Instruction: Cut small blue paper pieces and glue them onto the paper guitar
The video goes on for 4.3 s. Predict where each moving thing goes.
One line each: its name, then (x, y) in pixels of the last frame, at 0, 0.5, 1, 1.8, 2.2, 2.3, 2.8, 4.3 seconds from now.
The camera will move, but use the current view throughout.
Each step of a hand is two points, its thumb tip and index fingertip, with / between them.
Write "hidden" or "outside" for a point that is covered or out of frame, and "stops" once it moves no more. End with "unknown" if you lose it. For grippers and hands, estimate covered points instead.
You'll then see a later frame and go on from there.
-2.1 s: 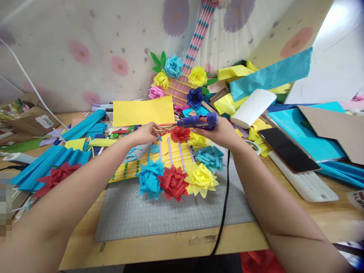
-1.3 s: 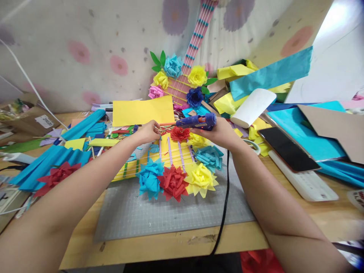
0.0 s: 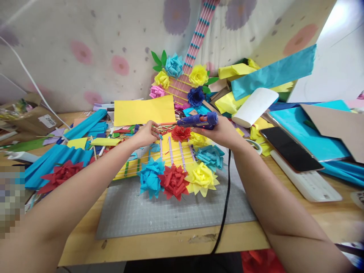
blue hot glue gun: (200, 120) (200, 120) (200, 121) (197, 124) (196, 124) (196, 124) (195, 125) (193, 126)
small blue paper piece: hidden hidden hidden hidden hidden hidden (147, 146) (149, 137)
left hand: (156, 142)/(159, 128) (160, 140)/(156, 128) (151, 140)/(149, 132) (154, 148)/(154, 149) (153, 148)/(154, 148) (153, 148)/(154, 148) (151, 150)/(154, 149) (153, 140)/(148, 139)
right hand: (191, 130)/(193, 123) (192, 130)/(193, 122) (191, 130)/(193, 125) (189, 133)/(192, 129) (188, 134)/(192, 129) (188, 134)/(192, 129) (188, 134)/(191, 131) (187, 136)/(190, 131)

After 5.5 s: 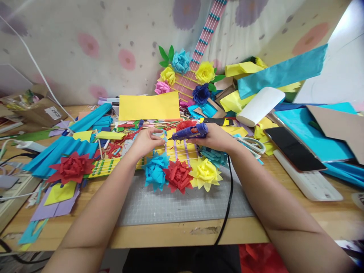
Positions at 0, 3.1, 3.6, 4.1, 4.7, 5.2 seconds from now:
blue hot glue gun: hidden hidden (190, 134) (199, 125) (211, 114) (211, 114)

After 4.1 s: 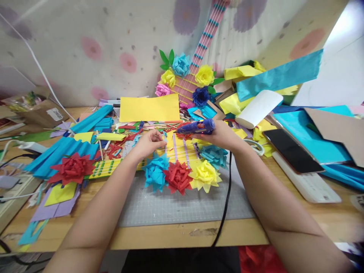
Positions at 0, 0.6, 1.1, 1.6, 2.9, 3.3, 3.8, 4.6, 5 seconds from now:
blue hot glue gun: (198, 127) (210, 117) (210, 116) (211, 115) (211, 116) (210, 116) (217, 111) stops
small blue paper piece: (165, 140) (164, 137) (164, 135) stops
left hand: (169, 143)/(161, 140) (168, 142)/(162, 139) (167, 138)/(162, 137) (168, 136)/(165, 136) (166, 135)/(170, 133) (167, 136)/(170, 134) (168, 136)/(168, 135) (168, 136)/(169, 135) (167, 136)/(170, 132)

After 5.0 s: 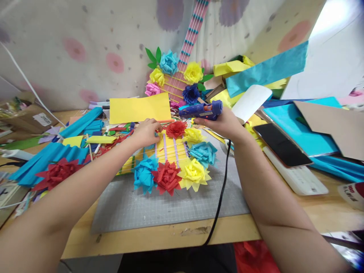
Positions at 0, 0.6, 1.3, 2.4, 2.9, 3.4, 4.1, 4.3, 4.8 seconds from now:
left hand: (157, 137)/(160, 132) (158, 137)/(158, 128) (158, 137)/(157, 126) (152, 130)/(153, 127) (156, 141)/(158, 140) (155, 137)/(159, 136) (153, 133)/(159, 128) (143, 128)/(147, 127) (146, 142)/(148, 140)

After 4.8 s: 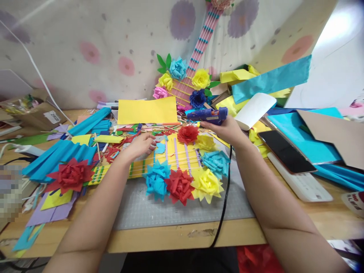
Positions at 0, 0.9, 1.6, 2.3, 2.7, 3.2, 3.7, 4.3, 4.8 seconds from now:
blue hot glue gun: (209, 115) (207, 122) (198, 130) (192, 137) (192, 137) (192, 136) (193, 137) (215, 119) (219, 115)
small blue paper piece: hidden (160, 148) (166, 140) (167, 141) (167, 141) (167, 141) (168, 141) (168, 133) hidden
left hand: (155, 143)/(156, 141) (163, 155)/(158, 154) (164, 143)/(161, 140) (167, 147)/(163, 138) (168, 148)/(163, 138) (169, 148)/(163, 138) (168, 147)/(161, 137) (169, 135)/(167, 134) (171, 133)/(174, 134)
right hand: (200, 124)/(201, 119) (201, 132)/(201, 125) (193, 141)/(192, 135) (188, 147)/(187, 141) (188, 147)/(186, 141) (188, 145)/(187, 140) (189, 146)/(188, 141) (206, 129)/(205, 120) (211, 125)/(210, 118)

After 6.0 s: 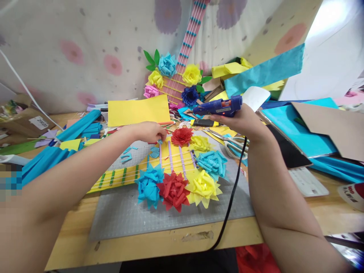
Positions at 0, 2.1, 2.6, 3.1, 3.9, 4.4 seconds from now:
blue hot glue gun: (219, 107) (218, 107) (216, 108) (209, 113) (199, 121) (198, 120)
left hand: (158, 140)/(164, 142) (157, 143)/(165, 140) (156, 137)/(163, 137) (150, 148)/(148, 147) (155, 155)/(153, 153) (155, 150)/(154, 151)

